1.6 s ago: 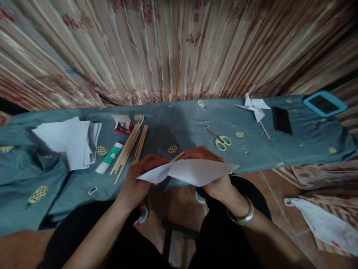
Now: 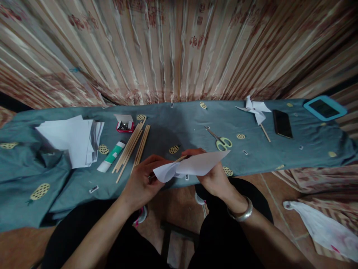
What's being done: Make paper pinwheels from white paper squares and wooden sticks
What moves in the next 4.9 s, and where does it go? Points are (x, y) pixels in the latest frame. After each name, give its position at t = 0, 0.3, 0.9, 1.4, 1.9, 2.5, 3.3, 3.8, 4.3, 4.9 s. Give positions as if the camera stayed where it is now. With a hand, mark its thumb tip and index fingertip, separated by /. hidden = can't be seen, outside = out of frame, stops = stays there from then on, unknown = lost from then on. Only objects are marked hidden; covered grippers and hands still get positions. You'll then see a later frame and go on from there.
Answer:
white paper pinwheel on a wooden stick: (182, 167) (178, 166) (174, 173) (172, 177) (172, 179) (173, 176) (172, 166) (173, 150) (162, 133) (165, 135)
left hand: (168, 176)/(176, 169) (176, 178)/(173, 165) (165, 165)/(167, 164) (163, 170)/(164, 166) (163, 173)/(164, 170) (164, 170)/(165, 169) (169, 166)/(166, 164) (173, 157)/(165, 161) (166, 151)/(159, 146) (170, 151)/(165, 149)

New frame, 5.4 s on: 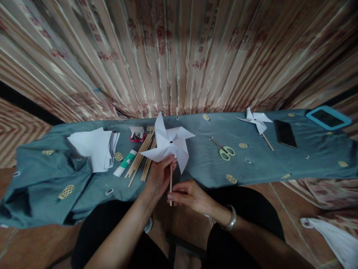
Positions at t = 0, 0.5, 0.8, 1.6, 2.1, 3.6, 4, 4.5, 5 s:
white paper pinwheel on a wooden stick: (171, 142) (176, 137) (180, 134) (186, 137) stops
left hand: (177, 157)/(172, 152) (181, 161)/(178, 155) (183, 167)/(180, 162) (186, 170)/(184, 166) (188, 170)/(185, 166) stops
right hand: (167, 196)/(169, 203) (170, 188)/(173, 195) (174, 183)/(177, 191) (198, 155)/(199, 148) (194, 157)/(195, 152) (196, 156)/(197, 156) (213, 146)/(217, 137) (205, 152)/(206, 147) (198, 156)/(199, 159)

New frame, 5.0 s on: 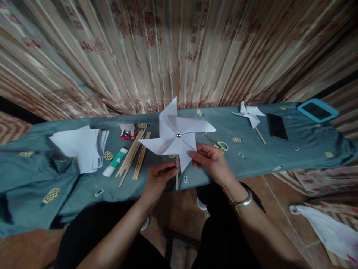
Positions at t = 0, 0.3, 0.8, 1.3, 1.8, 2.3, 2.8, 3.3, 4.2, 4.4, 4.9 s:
left hand: (181, 169)/(179, 164) (181, 169)/(179, 164) (180, 169)/(179, 166) (181, 171)/(179, 167) (180, 169)/(178, 164) (178, 169)/(178, 165) (179, 169)/(177, 171) (182, 172)/(180, 173) (180, 170)/(177, 164) (180, 169)/(178, 164) (181, 169)/(180, 166)
right hand: (188, 153)/(190, 156) (184, 155)/(185, 161) (176, 163)/(179, 171) (205, 144)/(205, 138) (192, 152)/(196, 155) (180, 161)/(183, 164) (185, 160)/(187, 165) (202, 142)/(203, 134) (194, 150)/(198, 155) (190, 153)/(194, 158) (179, 161)/(182, 165)

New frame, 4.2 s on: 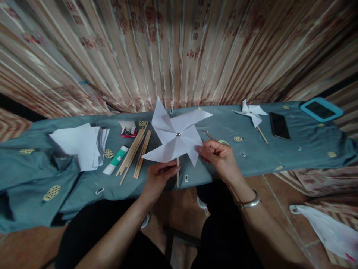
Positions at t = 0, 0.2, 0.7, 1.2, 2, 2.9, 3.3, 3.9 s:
white paper pinwheel on a wooden stick: (178, 135) (176, 135) (178, 134) (175, 132) (190, 113) (248, 112) (246, 112) (245, 116)
left hand: (182, 168)/(178, 163) (181, 167)/(179, 163) (183, 168)/(181, 165) (180, 166)/(178, 168) (178, 165)/(175, 155) (175, 166)/(173, 158) (174, 167)/(173, 159) (167, 174)/(170, 171)
right hand: (195, 149)/(200, 154) (192, 151)/(195, 157) (180, 160)/(184, 164) (178, 167)/(181, 167) (191, 159)/(195, 166) (253, 137)/(256, 141) (251, 134)/(257, 138) (208, 141)/(207, 140)

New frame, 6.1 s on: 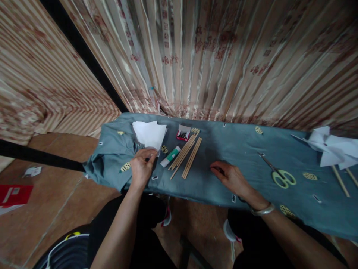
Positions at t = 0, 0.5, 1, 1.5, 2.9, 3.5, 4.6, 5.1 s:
white paper square: (151, 136) (217, 172) (238, 169) (244, 161) (221, 168) (224, 172) (272, 160) (243, 175)
left hand: (156, 152)/(158, 154) (224, 207)/(228, 204) (225, 197)/(232, 178) (230, 184)/(229, 156) (224, 201)/(224, 181) (202, 200)/(208, 181) (230, 195)/(257, 188) (223, 184)/(229, 182)
right hand: (213, 169)/(209, 169) (232, 160)/(227, 158) (255, 167)/(249, 164) (242, 184)/(232, 177) (229, 176)/(229, 164) (245, 181)/(247, 166) (274, 181)/(267, 180) (246, 201)/(233, 190)

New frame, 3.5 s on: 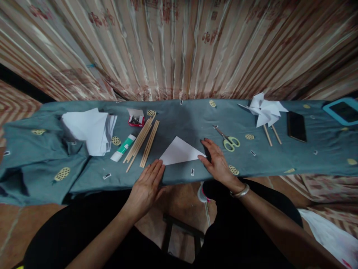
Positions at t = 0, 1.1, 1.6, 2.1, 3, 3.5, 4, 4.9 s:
white paper square: (180, 152) (211, 132) (193, 151) (187, 159) (182, 151) stops
left hand: (163, 185)/(166, 166) (180, 174)/(192, 163) (180, 164)/(186, 161) (174, 171)/(181, 167) (192, 178)/(193, 160) (192, 178)/(191, 158) (193, 178)/(190, 158) (189, 179)/(188, 160)
right hand: (200, 156)/(201, 142) (216, 151)/(212, 151) (198, 174)/(188, 168) (204, 167)/(195, 163) (198, 153)/(198, 154) (197, 152)/(197, 152) (197, 151)/(197, 153) (196, 158)/(199, 143)

